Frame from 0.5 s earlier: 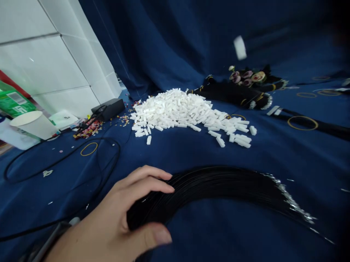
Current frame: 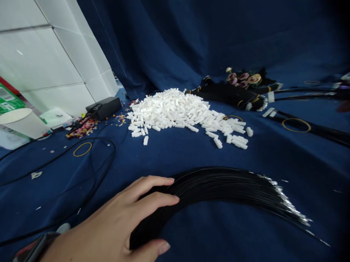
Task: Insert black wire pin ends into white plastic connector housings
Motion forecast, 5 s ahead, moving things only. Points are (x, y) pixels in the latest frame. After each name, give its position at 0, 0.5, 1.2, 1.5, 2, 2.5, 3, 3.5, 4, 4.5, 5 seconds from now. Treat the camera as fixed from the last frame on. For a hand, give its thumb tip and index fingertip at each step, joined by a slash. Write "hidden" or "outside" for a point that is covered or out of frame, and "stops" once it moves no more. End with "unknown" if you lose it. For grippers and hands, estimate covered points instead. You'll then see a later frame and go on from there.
white plastic connector housing: (145, 140) (145, 140) (145, 144) (148, 161) (152, 169) (153, 173) (156, 177) (148, 168) (145, 170) stops
black wire with metal pin: hidden hidden (220, 169) (234, 172) (224, 166) (222, 169) (221, 169) (215, 166) (219, 156) stops
black wire with metal pin: hidden hidden hidden hidden hidden hidden hidden (155, 207) (161, 169) (162, 166) (161, 165)
left hand: (152, 230)/(179, 200) (160, 207)/(168, 181) (147, 145)/(152, 143) (155, 165)/(152, 158) (159, 178)/(156, 169) (160, 179)/(158, 172) (165, 189)/(164, 179) (154, 173)/(155, 162) (155, 175)/(152, 165) (155, 175)/(153, 164) (158, 179)/(153, 164)

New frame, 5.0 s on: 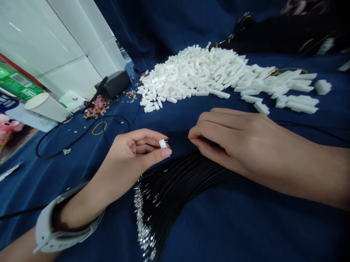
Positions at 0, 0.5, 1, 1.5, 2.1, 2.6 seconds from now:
white plastic connector housing: (163, 144) (172, 153) (162, 140) (161, 142) (152, 136) (156, 139)
black wire with metal pin: (276, 122) (270, 119) (266, 121) (184, 128) (178, 119) (178, 124)
black wire with metal pin: (182, 140) (180, 151) (266, 122) (184, 130) (178, 123) (178, 126)
left hand: (179, 154)/(171, 139) (184, 168)/(184, 151) (173, 144)/(168, 132) (169, 141)/(165, 133) (162, 135)/(156, 128) (164, 138)/(159, 131)
right hand: (201, 138)/(193, 142) (193, 148)/(190, 156) (202, 171)/(185, 179) (204, 129)/(201, 134) (201, 122)/(202, 126) (203, 123)/(204, 127)

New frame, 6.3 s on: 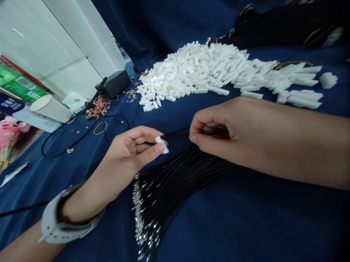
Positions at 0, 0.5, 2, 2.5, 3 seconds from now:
black wire with metal pin: (178, 131) (214, 123) (181, 120) stops
black wire with metal pin: (178, 133) (214, 125) (181, 122) stops
black wire with metal pin: hidden (176, 153) (182, 131) stops
left hand: (170, 146)/(165, 137) (175, 146)/(170, 142) (166, 140)/(159, 132) stops

